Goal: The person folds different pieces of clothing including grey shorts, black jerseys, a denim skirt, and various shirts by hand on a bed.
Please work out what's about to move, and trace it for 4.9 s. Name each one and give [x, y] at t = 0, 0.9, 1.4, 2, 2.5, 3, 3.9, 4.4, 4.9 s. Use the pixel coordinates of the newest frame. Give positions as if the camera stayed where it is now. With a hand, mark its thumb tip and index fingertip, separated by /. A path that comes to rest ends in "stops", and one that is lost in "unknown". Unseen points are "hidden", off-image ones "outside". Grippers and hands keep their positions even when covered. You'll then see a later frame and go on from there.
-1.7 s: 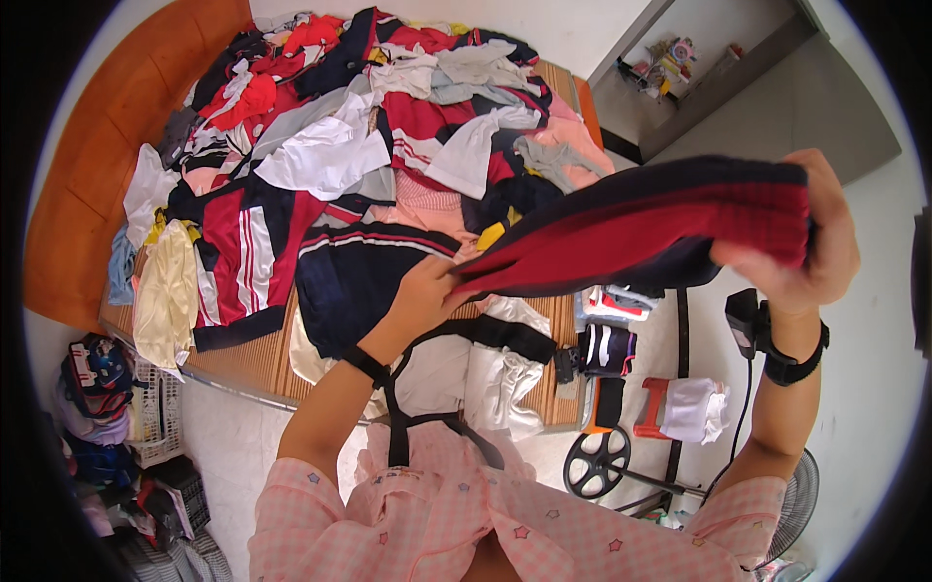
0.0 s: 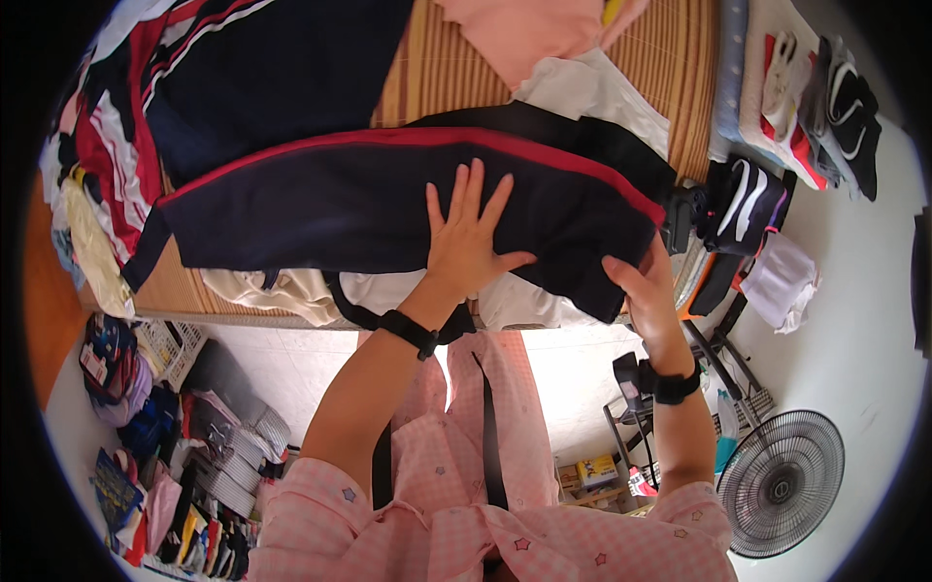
navy track pants with red stripe: [415, 204] [328, 208] [318, 207] [304, 197] [252, 206] [354, 198] [347, 203] [344, 203] [333, 208]
left hand: [526, 251]/[505, 177] [402, 204]/[370, 189] [465, 234]/[454, 190] [220, 235]/[227, 246] [215, 247]/[199, 259] [349, 254]/[333, 249] [239, 180]/[244, 189] [234, 179]/[243, 193] [232, 221]/[227, 226]
right hand: [606, 256]/[618, 209] [461, 145]/[493, 139] [466, 185]/[443, 150] [285, 246]/[258, 207] [308, 235]/[290, 204] [420, 208]/[408, 161] [392, 177]/[385, 151] [372, 177]/[360, 139] [345, 232]/[337, 178]

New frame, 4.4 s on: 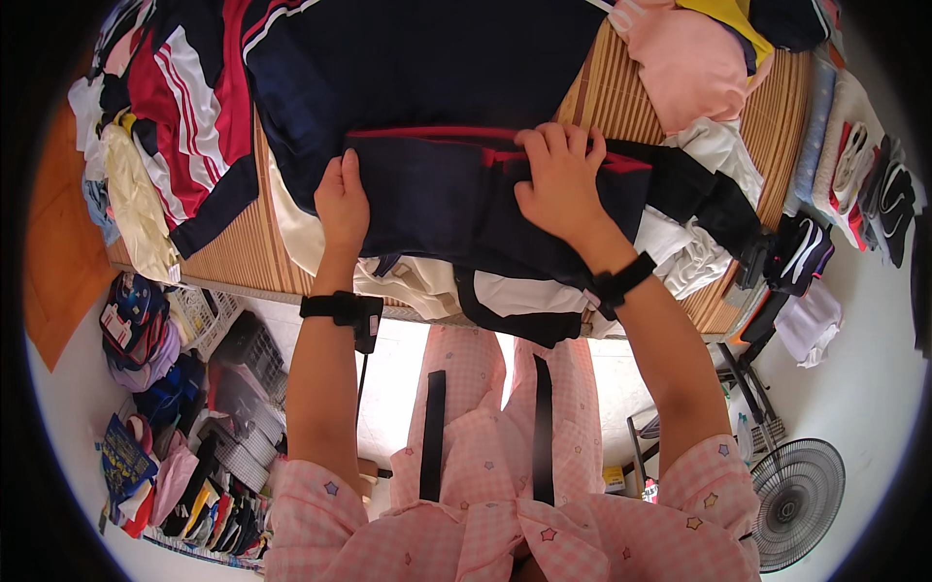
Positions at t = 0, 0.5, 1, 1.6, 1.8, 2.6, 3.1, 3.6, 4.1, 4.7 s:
navy track pants with red stripe: [488, 201] [486, 206] [562, 212] [572, 207] [570, 196] [574, 200] [515, 306] [150, 358] [90, 269] [71, 191]
light blue denim shorts: [99, 208] [99, 208] [99, 208] [99, 208] [99, 208] [99, 208] [99, 208] [99, 208] [99, 208] [121, 182]
left hand: [352, 152]/[355, 168] [369, 199]/[357, 203] [633, 223]/[621, 223] [555, 229]/[557, 185] [574, 236]/[565, 188] [528, 217]/[492, 201] [450, 294]/[488, 253] [153, 360]/[162, 330] [109, 274]/[124, 256] [123, 157]/[125, 149]
right hand: [524, 181]/[522, 143] [488, 231]/[495, 177] [651, 216]/[633, 212] [633, 215]/[647, 206] [592, 223]/[595, 189] [601, 235]/[631, 225] [583, 341]/[592, 273] [157, 356]/[156, 318] [85, 251]/[93, 239] [66, 187]/[73, 170]

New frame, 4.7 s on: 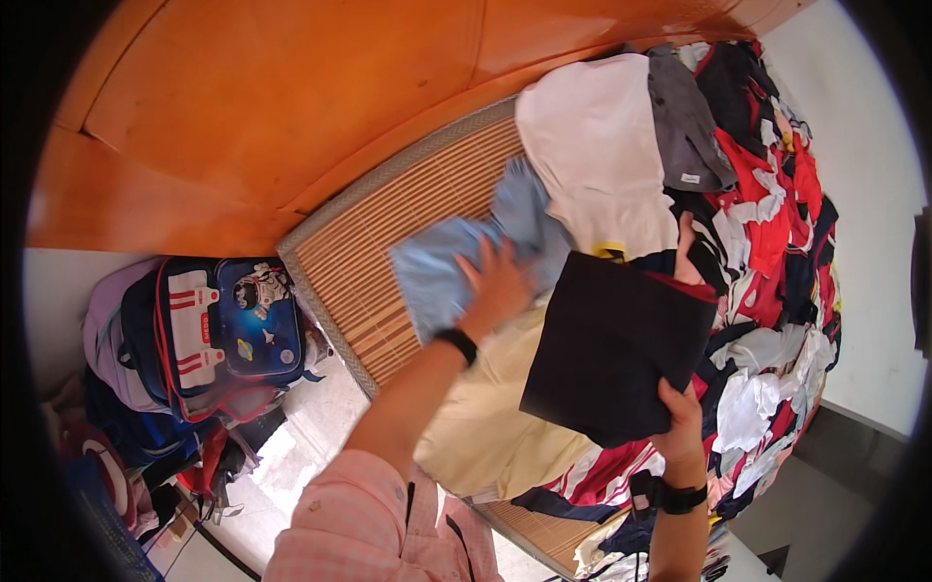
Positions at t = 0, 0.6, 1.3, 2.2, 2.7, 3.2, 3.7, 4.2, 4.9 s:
navy track pants with red stripe: [619, 346] [361, 259] stops
light blue denim shorts: [473, 262] [585, 342] [586, 351] outside outside outside outside outside outside
left hand: [533, 285]/[528, 259] [593, 422]/[596, 402] [589, 301]/[572, 280] outside outside outside outside outside outside
right hand: [657, 383]/[650, 352] [412, 240]/[411, 222] [605, 392]/[615, 392] outside outside outside outside outside outside

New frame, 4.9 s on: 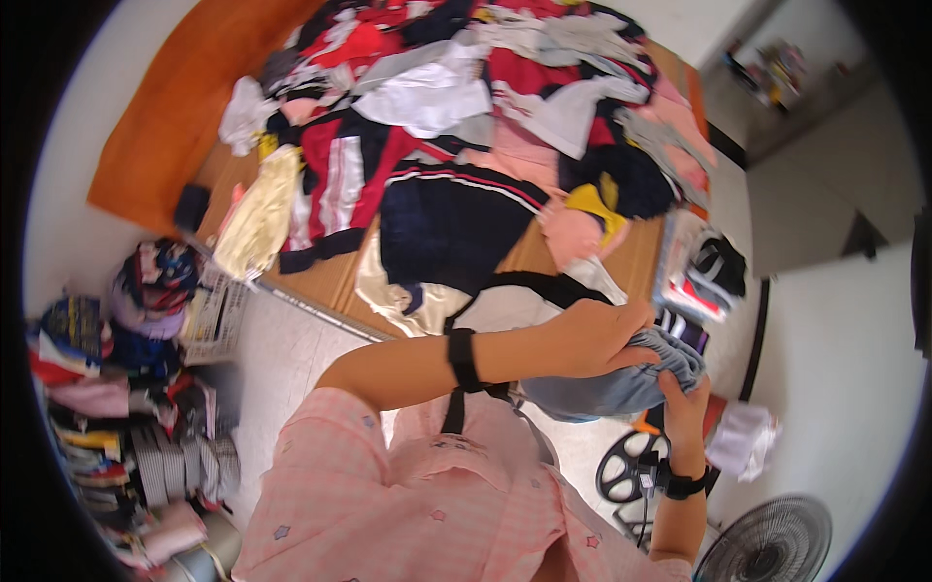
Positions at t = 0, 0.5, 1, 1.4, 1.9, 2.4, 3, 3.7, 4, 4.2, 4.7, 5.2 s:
light blue denim shorts: [612, 381] [616, 233] [531, 333] [540, 318] [538, 321] [534, 329] [535, 329] [541, 314] [541, 313] [541, 311] [538, 318] [541, 337]
left hand: [643, 368]/[631, 328] [567, 251]/[579, 220] [488, 382]/[493, 378] [509, 331]/[520, 307] [512, 283]/[505, 263] [482, 383]/[505, 386] [494, 388]/[502, 381] [513, 340]/[502, 333] [519, 342]/[510, 329] [518, 333]/[507, 317] [514, 280]/[516, 264] [492, 358]/[495, 354]
right hand: [660, 372]/[666, 345] [648, 290]/[666, 266] [528, 424]/[529, 404] [541, 360]/[542, 340] [574, 310]/[585, 297] [546, 401]/[529, 381] [537, 406]/[539, 383] [549, 353]/[560, 352] [538, 341]/[554, 338] [544, 337]/[561, 333] [569, 295]/[582, 287] [574, 371]/[560, 354]

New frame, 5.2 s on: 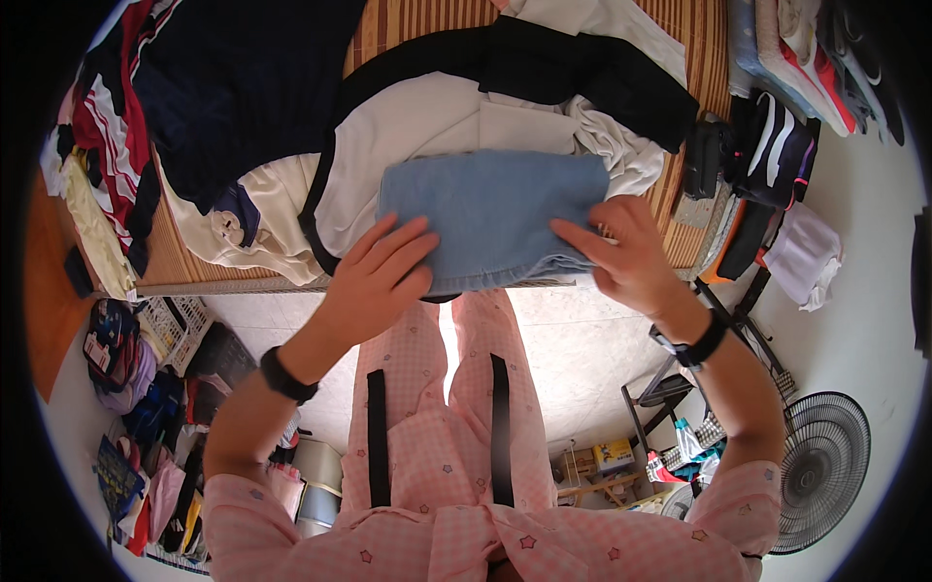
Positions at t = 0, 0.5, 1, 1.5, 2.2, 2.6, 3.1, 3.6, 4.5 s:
light blue denim shorts: [495, 215] [492, 198] [487, 212] [569, 292] hidden hidden hidden hidden hidden
pale yellow shorts with lace trim: [96, 228] [96, 228] [96, 228] [96, 228] [96, 228] [96, 228] [96, 228] [96, 228] [115, 230]
left hand: [411, 272]/[409, 270] [483, 228]/[493, 193] [440, 215]/[434, 157] [438, 267]/[443, 226] unknown
right hand: [598, 245]/[561, 222] [506, 209]/[508, 160] [532, 210]/[539, 138] [602, 315]/[613, 276] unknown

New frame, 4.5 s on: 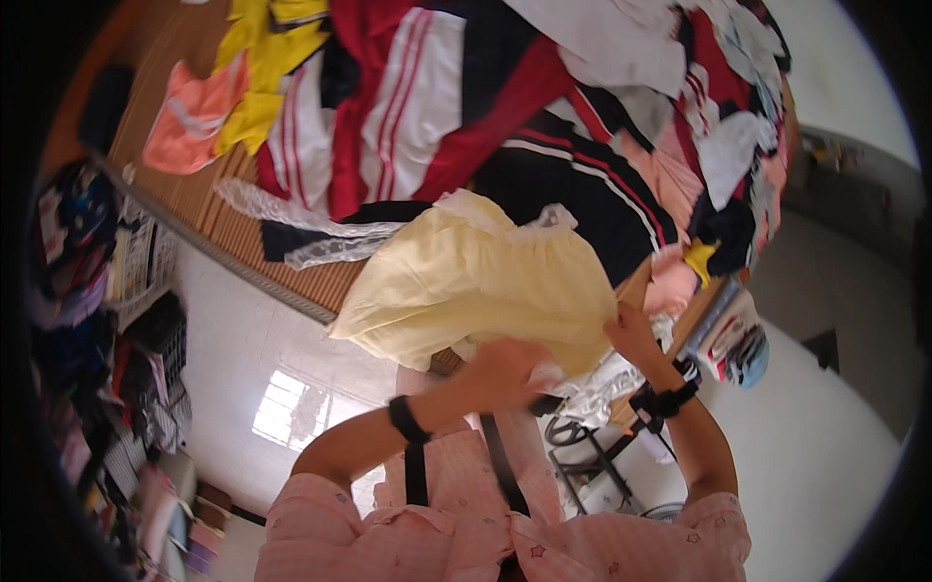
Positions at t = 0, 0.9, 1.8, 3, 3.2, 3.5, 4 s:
pale yellow shorts with lace trim: [473, 288] [515, 336] [720, 515] [728, 516] [731, 516] [739, 514] [732, 510]
left hand: [546, 381]/[544, 365] [472, 339]/[476, 320] [678, 544]/[697, 543] [691, 515]/[711, 516] [672, 508]/[684, 504] [656, 487]/[674, 481] [646, 466]/[656, 451]
right hand: [606, 322]/[601, 309] [587, 332]/[575, 312] [740, 491]/[751, 492] [741, 523]/[750, 522] [753, 527]/[758, 532] [757, 540]/[760, 546] [760, 547]/[764, 553]

